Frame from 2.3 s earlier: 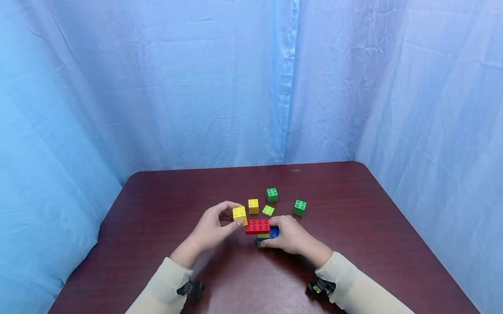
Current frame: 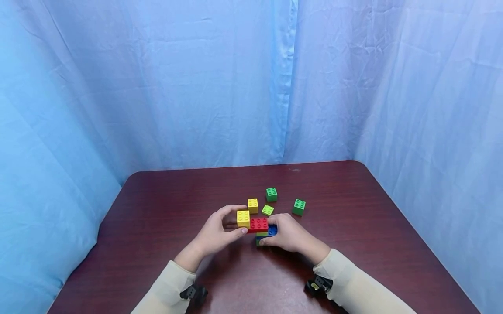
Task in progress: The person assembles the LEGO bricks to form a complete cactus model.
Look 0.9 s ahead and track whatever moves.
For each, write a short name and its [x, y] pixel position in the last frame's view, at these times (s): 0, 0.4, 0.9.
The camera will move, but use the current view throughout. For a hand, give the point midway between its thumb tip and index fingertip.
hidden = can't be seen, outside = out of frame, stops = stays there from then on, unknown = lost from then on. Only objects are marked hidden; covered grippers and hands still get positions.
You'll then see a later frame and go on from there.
yellow square LEGO brick: [244, 219] [240, 213] [236, 203]
multicolored LEGO cactus assembly: [261, 229] [256, 223] [253, 216]
right hand: [264, 236] [260, 229] [256, 221]

